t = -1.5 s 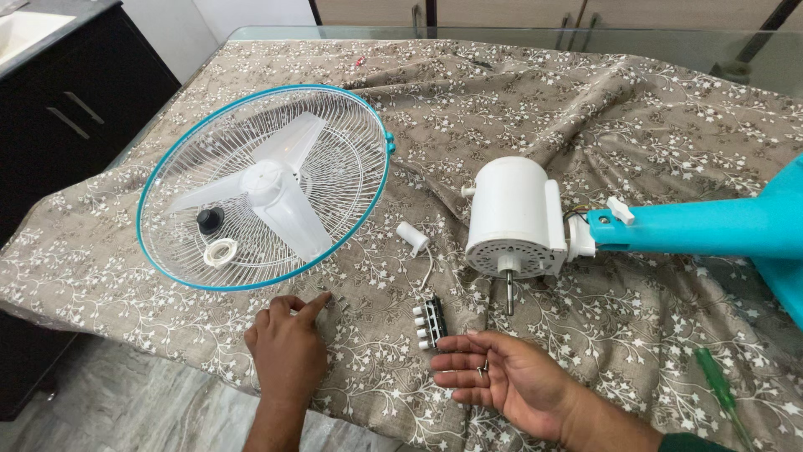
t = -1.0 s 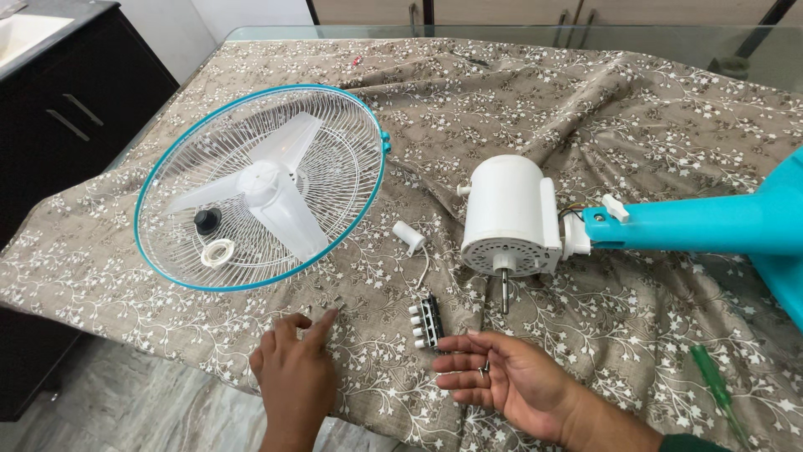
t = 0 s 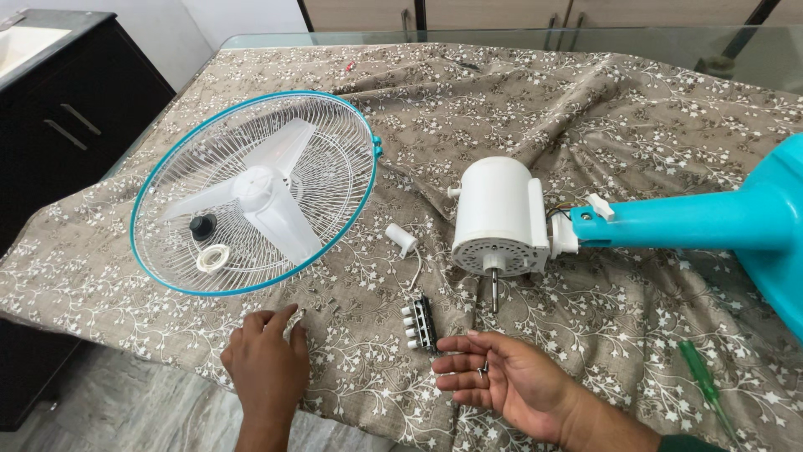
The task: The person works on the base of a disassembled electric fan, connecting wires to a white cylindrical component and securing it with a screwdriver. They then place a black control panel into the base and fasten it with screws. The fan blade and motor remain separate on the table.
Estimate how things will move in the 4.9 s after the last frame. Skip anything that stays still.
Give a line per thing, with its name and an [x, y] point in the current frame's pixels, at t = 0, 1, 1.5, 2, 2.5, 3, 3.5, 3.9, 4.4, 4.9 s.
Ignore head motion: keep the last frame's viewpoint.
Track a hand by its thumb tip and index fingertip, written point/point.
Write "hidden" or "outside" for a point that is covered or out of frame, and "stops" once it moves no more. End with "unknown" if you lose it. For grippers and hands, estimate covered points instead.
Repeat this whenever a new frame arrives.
push-button switch assembly: [419, 324] [419, 324] [433, 324] [441, 339] [592, 391] [604, 379] [634, 392] [789, 420] outside outside
white cylindrical capacitor with wires: [400, 237] [400, 237] [400, 237] [400, 237] [400, 237] [404, 238] [421, 242] [714, 345] [773, 413] [758, 401]
left hand: [300, 330]/[292, 307] [479, 358]/[473, 345] [436, 317]/[413, 287] [469, 387]/[432, 302] outside/[591, 349] [425, 282]/[409, 273] [402, 246]/[403, 254] [696, 344]/[694, 351] [744, 389]/[746, 373] [679, 341]/[671, 323]
right hand: [477, 332]/[442, 347] [533, 337]/[491, 349] [602, 330]/[553, 338] [540, 342]/[512, 350] [601, 387]/[581, 376] [627, 383]/[618, 382] [656, 393]/[649, 392] outside outside outside

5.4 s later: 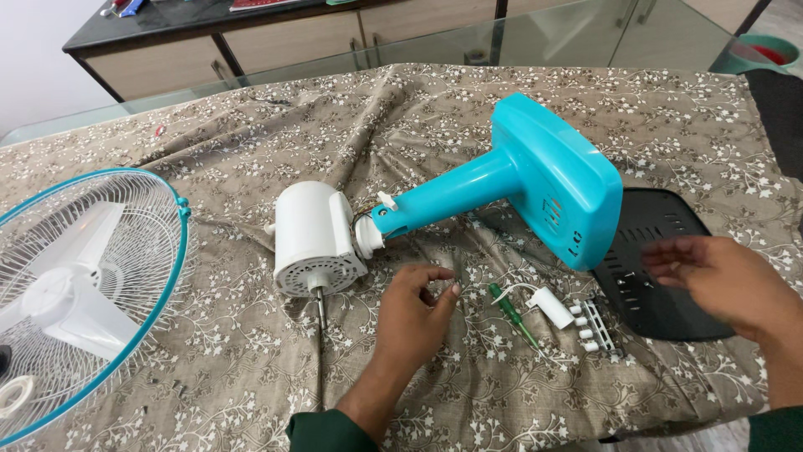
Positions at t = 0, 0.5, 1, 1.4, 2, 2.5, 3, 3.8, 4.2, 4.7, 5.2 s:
teal fan stand with white motor: [457, 190] [457, 190] [456, 190] [449, 167] [425, 149] [390, 157] [369, 178] stops
white cylindrical capacitor with wires: [552, 308] [552, 308] [552, 308] [552, 308] [552, 308] [552, 308] [552, 308] [528, 294] [549, 293] [415, 379] [360, 363]
left hand: [457, 288]/[450, 274] [314, 303]/[294, 311] [324, 285]/[341, 306] [301, 250]/[321, 266] [294, 152]/[300, 172] [289, 150]/[276, 138] [287, 243]/[301, 237] [365, 294]/[354, 288] [382, 313]/[375, 308] [391, 332]/[399, 327] [346, 303]/[358, 307]
right hand: [677, 271]/[649, 254] [669, 177]/[638, 164] [550, 210]/[569, 205] [537, 197]/[553, 188] [385, 221]/[394, 213] [341, 243]/[346, 212] [309, 293]/[287, 241] [499, 307]/[505, 284] [531, 300]/[540, 269] [404, 379]/[393, 363] [399, 285]/[401, 270]

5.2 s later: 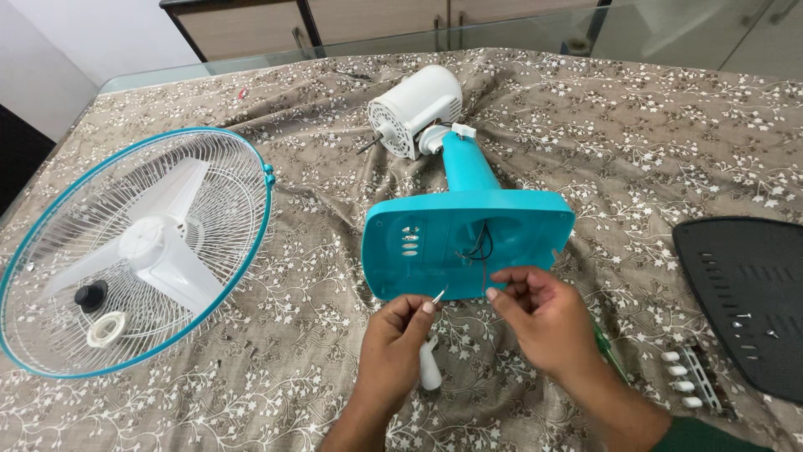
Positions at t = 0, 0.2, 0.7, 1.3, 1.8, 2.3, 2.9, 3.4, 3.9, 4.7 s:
white cylindrical capacitor with wires: [429, 367] [428, 361] [445, 373] [471, 357] [476, 367] [471, 379] [465, 378] [474, 370] [473, 367] [472, 360]
left hand: [430, 306]/[442, 312] [426, 300]/[436, 307] [443, 302]/[451, 310] [482, 289]/[487, 295] [486, 303]/[488, 313] [487, 315]/[492, 321] [482, 315]/[489, 321] [480, 307]/[484, 311] [485, 296]/[486, 293] [494, 298]/[497, 291]
right hand: [489, 297]/[492, 280] [463, 281]/[468, 251] [485, 299]/[490, 289] [495, 307]/[495, 300] [501, 294]/[493, 290] [499, 292]/[496, 286] [502, 316]/[498, 299] [494, 306]/[492, 299] [496, 302]/[494, 297] [500, 303]/[499, 299]

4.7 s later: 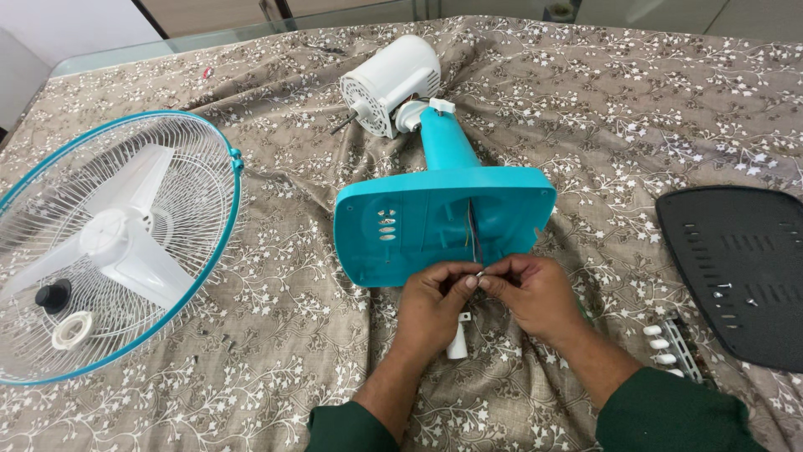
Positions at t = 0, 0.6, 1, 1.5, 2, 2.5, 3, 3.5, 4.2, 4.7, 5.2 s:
white cylindrical capacitor with wires: [457, 340] [462, 345] [465, 345] [462, 342] [460, 343] [471, 351] [464, 345] stops
left hand: [477, 278]/[479, 270] [480, 279]/[476, 272] [478, 277]/[476, 280] [473, 275]/[480, 277] [474, 281]/[478, 276] [483, 289]/[482, 284] [474, 285]/[475, 288] stops
right hand: [484, 283]/[483, 278] [487, 280]/[479, 275] [488, 276]/[486, 259] [492, 279]/[480, 264] [488, 286]/[493, 278] [495, 269]/[494, 281] [497, 294]/[483, 273] [497, 287]/[491, 286] [491, 288]/[497, 280] [504, 280]/[502, 265] [492, 277]/[494, 288]

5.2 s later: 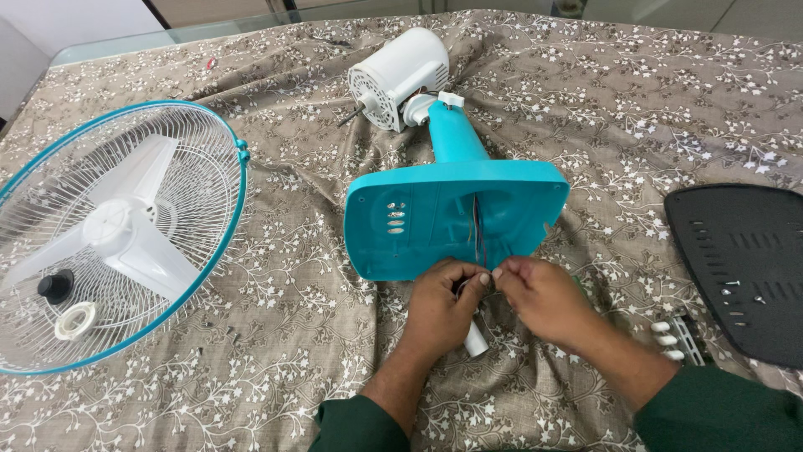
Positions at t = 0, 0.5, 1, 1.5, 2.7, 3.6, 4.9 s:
white cylindrical capacitor with wires: [474, 340] [472, 340] [473, 339] [472, 340] [475, 342] [475, 340] [464, 321]
left hand: [485, 278]/[483, 278] [482, 278]/[482, 281] [484, 279]/[484, 282] [484, 278]/[482, 284] [490, 283]/[487, 282] [485, 281]/[484, 281] [474, 271]/[473, 260]
right hand: [499, 273]/[500, 284] [505, 280]/[490, 270] [499, 274]/[500, 270] [498, 281]/[500, 265] [498, 285]/[506, 281] [497, 275]/[498, 270] [690, 274]/[709, 300]

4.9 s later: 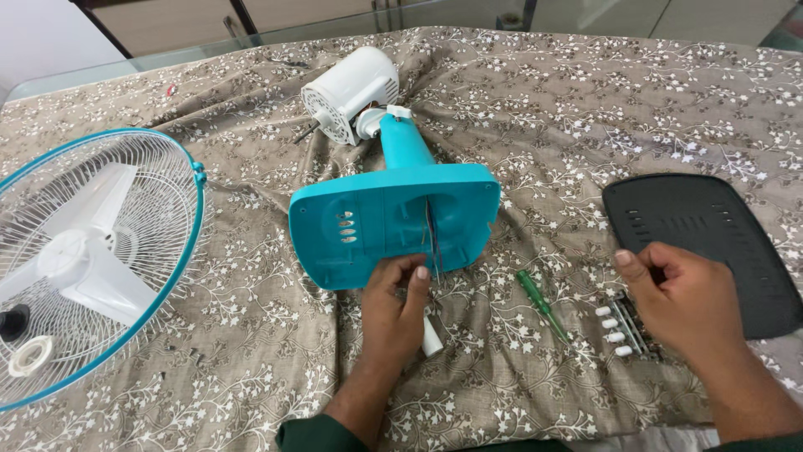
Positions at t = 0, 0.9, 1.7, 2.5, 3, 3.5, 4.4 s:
tiny grey wire sleeve: hidden hidden [151, 368] [160, 368] [173, 366] [195, 348] [448, 369]
left hand: [422, 271]/[422, 261] [197, 428]/[186, 419] [129, 393]/[123, 386] [143, 388]/[135, 387] [137, 387]/[139, 380] [138, 394]/[130, 379] [450, 373]/[429, 349]
right hand: [617, 256]/[638, 279] [347, 387]/[371, 368] [176, 398]/[163, 359] [166, 369]/[175, 360] [186, 364]/[190, 357] [206, 347]/[209, 343] [457, 364]/[454, 367]

